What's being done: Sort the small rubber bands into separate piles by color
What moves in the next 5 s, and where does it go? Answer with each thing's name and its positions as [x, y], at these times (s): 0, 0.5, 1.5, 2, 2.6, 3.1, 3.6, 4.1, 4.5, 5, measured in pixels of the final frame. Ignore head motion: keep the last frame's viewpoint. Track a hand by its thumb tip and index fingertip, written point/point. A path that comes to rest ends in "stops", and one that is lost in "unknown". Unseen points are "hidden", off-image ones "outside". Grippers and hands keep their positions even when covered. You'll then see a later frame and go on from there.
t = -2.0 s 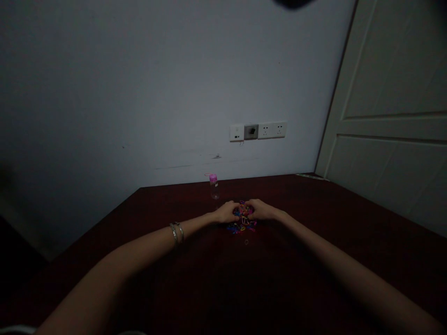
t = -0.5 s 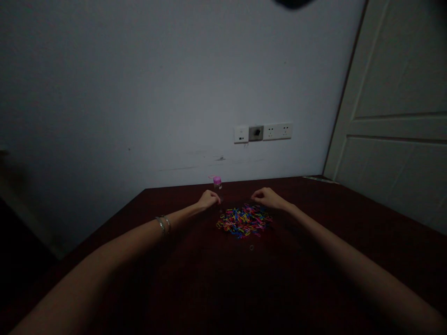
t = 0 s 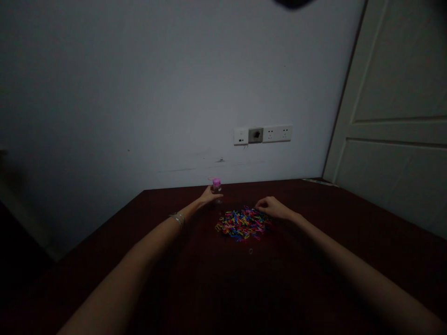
small clear bottle with pink lid: [217, 191] [232, 187] [251, 189] [260, 190] stops
left hand: [223, 196]/[218, 189] [237, 191]/[235, 188] unknown
right hand: [259, 209]/[256, 210] [265, 213]/[261, 214] [272, 210]/[266, 210] [273, 207]/[268, 206] [257, 223]/[251, 220] [259, 217]/[253, 212] [251, 222]/[245, 219] [261, 223]/[256, 223] [262, 237]/[265, 237] [261, 236]/[261, 236]

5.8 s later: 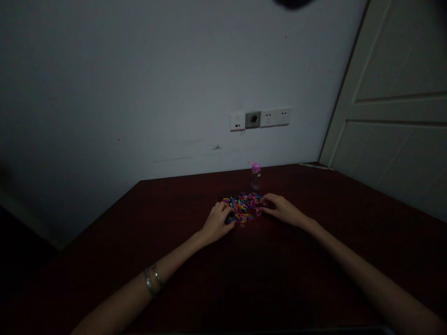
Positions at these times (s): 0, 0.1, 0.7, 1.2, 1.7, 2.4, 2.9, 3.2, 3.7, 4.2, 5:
pile of colorful rubber bands: [243, 207] [243, 207] [241, 208] [239, 205] [236, 205] [238, 199] stops
left hand: [235, 223]/[236, 213] [232, 220]/[229, 202] [233, 200]/[235, 197] [230, 210]/[229, 202] [225, 203]/[228, 200] [233, 216]/[239, 216] [225, 223]/[226, 221] [218, 223]/[219, 220] [219, 220]/[219, 222] [222, 234]/[222, 231] [223, 223]/[224, 224]
right hand: [261, 210]/[260, 207] [260, 212]/[258, 200] [248, 197]/[245, 193] [248, 208]/[243, 199] [244, 198]/[237, 196] [256, 206]/[251, 204] [256, 215]/[252, 215] [258, 220]/[251, 218] [258, 222]/[252, 222] [247, 226]/[244, 224] [239, 209]/[238, 209]

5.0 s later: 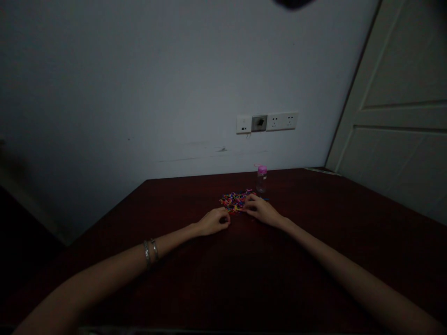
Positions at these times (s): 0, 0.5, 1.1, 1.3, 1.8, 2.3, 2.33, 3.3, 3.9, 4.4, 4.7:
left hand: [228, 223]/[229, 224] [228, 228]/[230, 226] [211, 204]/[213, 204] [210, 204]/[213, 204] [211, 204]/[213, 205] [211, 207]/[213, 208] [211, 208]/[213, 209] [224, 222]/[225, 221] [226, 222]/[227, 220] [223, 221]/[224, 223] [223, 228]/[224, 230]
right hand: [245, 211]/[243, 211] [244, 225]/[242, 226] [257, 220]/[252, 219] [256, 219]/[252, 219] [260, 222]/[256, 222] [261, 224]/[257, 220] [261, 223]/[257, 219] [266, 216]/[262, 216] [266, 217]/[261, 218] [263, 215]/[259, 217] [255, 213]/[251, 216]

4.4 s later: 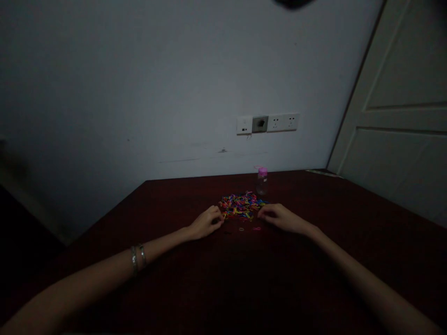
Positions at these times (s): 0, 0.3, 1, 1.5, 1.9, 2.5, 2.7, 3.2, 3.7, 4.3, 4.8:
left hand: [222, 223]/[223, 225] [221, 231]/[222, 232] [205, 214]/[210, 214] [209, 200]/[214, 200] [213, 181]/[216, 180] [208, 176]/[210, 177] [215, 183]/[216, 185] [217, 219]/[219, 220] [216, 218]/[218, 218] [221, 228]/[221, 228] [217, 221]/[220, 219]
right hand: [263, 218]/[258, 220] [255, 216]/[250, 219] [227, 221]/[228, 220] [229, 218]/[229, 220] [232, 230]/[229, 232] [244, 216]/[242, 218] [254, 215]/[253, 218] [259, 219]/[257, 221] [263, 216]/[260, 217] stops

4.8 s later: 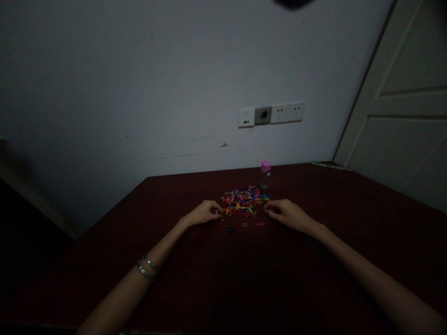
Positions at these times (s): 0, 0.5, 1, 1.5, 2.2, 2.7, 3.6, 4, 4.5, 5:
yellow rubber band: [222, 217] [222, 217] [222, 217] [222, 217] [222, 217] [222, 217] [222, 217] [222, 216] [233, 215] [245, 227]
left hand: [220, 217]/[223, 215] [226, 231]/[226, 229] [223, 227]/[226, 229] [233, 217]/[233, 219] [234, 210]/[234, 213] [230, 205]/[231, 206] [219, 217]/[222, 214] [220, 216]/[221, 216] [231, 216]/[233, 217] [243, 228]/[242, 228]
right hand: [268, 212]/[263, 212] [268, 212]/[263, 212] [267, 212]/[263, 212] [247, 220]/[241, 213] [263, 212]/[262, 213] [278, 223]/[276, 220] [278, 204]/[274, 204] [277, 206]/[273, 206] stops

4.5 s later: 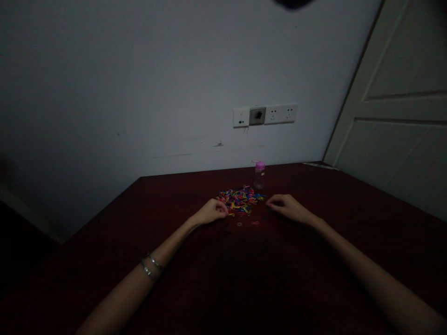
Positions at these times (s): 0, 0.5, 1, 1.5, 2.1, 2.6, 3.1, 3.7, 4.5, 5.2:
yellow rubber band: [228, 215] [240, 227] stops
red rubber band: hidden hidden hidden hidden hidden hidden hidden [240, 212] [280, 219] [278, 220]
left hand: [226, 216]/[228, 217] [238, 227]/[237, 228] [219, 202]/[221, 205] [217, 202]/[220, 205] [217, 203]/[221, 206] [223, 209]/[223, 209] [226, 212]/[227, 214] [239, 213]/[239, 215] [222, 201]/[221, 203] [217, 202]/[217, 205]
right hand: [270, 206]/[266, 206] [269, 208]/[265, 208] [257, 211]/[253, 211] [252, 210]/[251, 212] [249, 226]/[249, 229] [253, 226]/[250, 222] [261, 210]/[259, 210] [244, 212]/[243, 212] [284, 218]/[283, 219] [273, 196]/[270, 196]

